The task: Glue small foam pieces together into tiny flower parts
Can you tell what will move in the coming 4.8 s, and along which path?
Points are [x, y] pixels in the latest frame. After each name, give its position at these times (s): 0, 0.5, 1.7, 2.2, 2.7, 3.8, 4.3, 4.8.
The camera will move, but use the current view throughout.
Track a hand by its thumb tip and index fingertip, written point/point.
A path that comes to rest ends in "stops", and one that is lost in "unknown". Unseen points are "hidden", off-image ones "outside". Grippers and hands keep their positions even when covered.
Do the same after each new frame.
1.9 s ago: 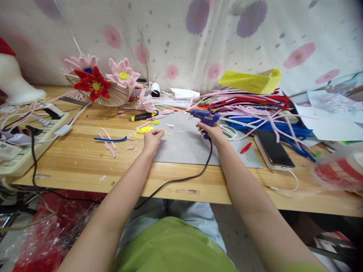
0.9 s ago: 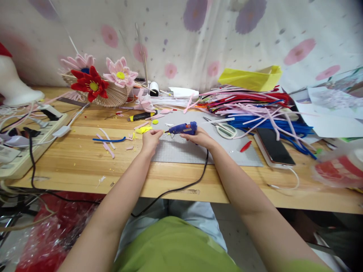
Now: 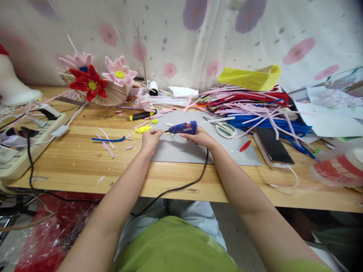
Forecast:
blue hot glue gun: [184, 128] [185, 127] [201, 119] stops
left hand: [164, 130]/[162, 132] [164, 131]/[162, 133] [161, 128]/[156, 130] [170, 131]/[165, 134] [171, 129]/[170, 131] [167, 130]/[164, 132] [168, 131]/[165, 134] [168, 135]/[165, 133]
right hand: [180, 136]/[186, 138] [180, 134]/[186, 137] [197, 131]/[209, 131] [165, 136]/[171, 128] [168, 134]/[174, 127] [181, 131]/[184, 127] stops

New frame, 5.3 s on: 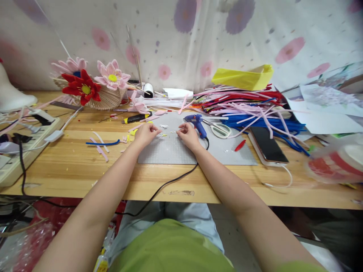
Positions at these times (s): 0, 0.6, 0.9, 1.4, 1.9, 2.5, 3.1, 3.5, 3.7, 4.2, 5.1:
tiny yellow-tipped flower piece: [162, 134] [153, 136] [153, 136] [153, 136] [153, 136] [147, 129] [153, 135] [146, 127] [150, 132] [157, 131] [141, 125]
left hand: [162, 132]/[159, 132] [148, 127]/[151, 129] [149, 126]/[149, 132] [145, 122]/[148, 128] [141, 122]/[142, 121] [141, 122]/[140, 121] [153, 132]/[152, 133] [140, 119]/[141, 122] [148, 123]/[148, 126] [157, 129]/[157, 132] [137, 120]/[138, 123]
right hand: [178, 132]/[180, 129] [176, 130]/[176, 128] [172, 129]/[173, 127] [156, 136]/[153, 129] [167, 138]/[165, 129] [148, 130]/[149, 120] [153, 128]/[153, 121] [154, 135]/[146, 127] [155, 127]/[157, 118] [155, 128]/[161, 123] [156, 135]/[149, 126]

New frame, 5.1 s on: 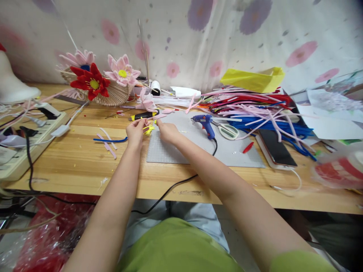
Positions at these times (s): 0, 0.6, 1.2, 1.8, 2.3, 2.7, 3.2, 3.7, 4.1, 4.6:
tiny yellow-tipped flower piece: [150, 122] [171, 131] stops
left hand: [146, 118]/[146, 120] [175, 131]/[174, 133] stops
right hand: [163, 133]/[157, 124] [172, 129]/[177, 123] [172, 129]/[176, 125] [171, 131]/[175, 126] [171, 131]/[176, 126] [172, 129]/[176, 125] [170, 129]/[172, 124] [171, 127]/[171, 123] [171, 129]/[176, 126] [171, 127]/[175, 125]

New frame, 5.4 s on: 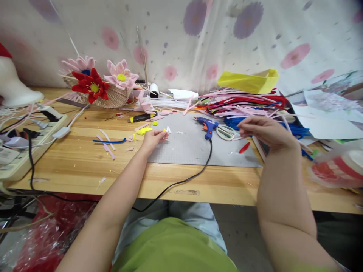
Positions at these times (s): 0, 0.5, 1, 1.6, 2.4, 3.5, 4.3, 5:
blue hot glue gun: [208, 125] [207, 124] [206, 116] [200, 120] [196, 125] [205, 119] stops
white-handled scissors: [222, 131] [222, 131] [222, 131] [222, 134] [222, 138] [220, 124] [233, 136] [181, 137]
right hand: [238, 125]/[236, 125] [205, 130]/[212, 135] [203, 126]/[204, 121] [209, 126]/[212, 121] [213, 144]/[217, 138] [207, 126]/[216, 123] [223, 141]/[232, 139] [175, 143]/[179, 136]

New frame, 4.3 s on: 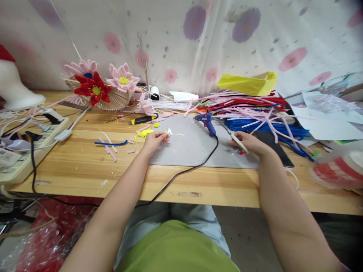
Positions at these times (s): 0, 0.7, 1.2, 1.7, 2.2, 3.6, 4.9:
white-handled scissors: [234, 138] [182, 139] [184, 141] [184, 140] [183, 139] [188, 130] [194, 131]
left hand: [171, 133]/[168, 135] [172, 135]/[170, 135] [173, 135]/[171, 137] [174, 137]/[173, 138] [172, 137]/[171, 137] [169, 136]/[169, 136] [176, 131]/[176, 131]
right hand: [225, 143]/[234, 140] [177, 145]/[181, 137] [178, 147]/[183, 140] [179, 146]/[187, 142] [177, 146]/[186, 142] [180, 134]/[192, 134] [188, 132]/[198, 135]

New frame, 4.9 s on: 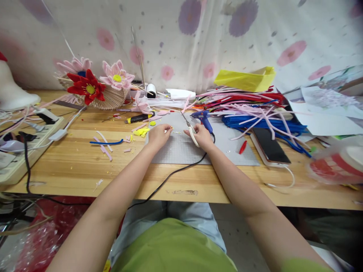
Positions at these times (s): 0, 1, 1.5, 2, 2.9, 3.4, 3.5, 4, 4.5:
white-handled scissors: [191, 129] [193, 127] [186, 126] [185, 124] [184, 122] [187, 123] [188, 123] [174, 114] [173, 117]
small white foam petal piece: [169, 130] [177, 129] [177, 126] [170, 127] [170, 127] [170, 127] [167, 127] [164, 129] [163, 129]
left hand: [172, 129]/[172, 130] [179, 133]/[180, 128] [177, 132]/[178, 124] [166, 129]/[170, 123] [158, 131]/[161, 122] [164, 129]/[170, 126] [164, 130]/[168, 125] [162, 131]/[162, 127] [159, 130]/[158, 125]
right hand: [184, 130]/[195, 133] [189, 126]/[195, 130] [179, 126]/[184, 128] [180, 127]/[185, 129] [176, 123]/[179, 127] unknown

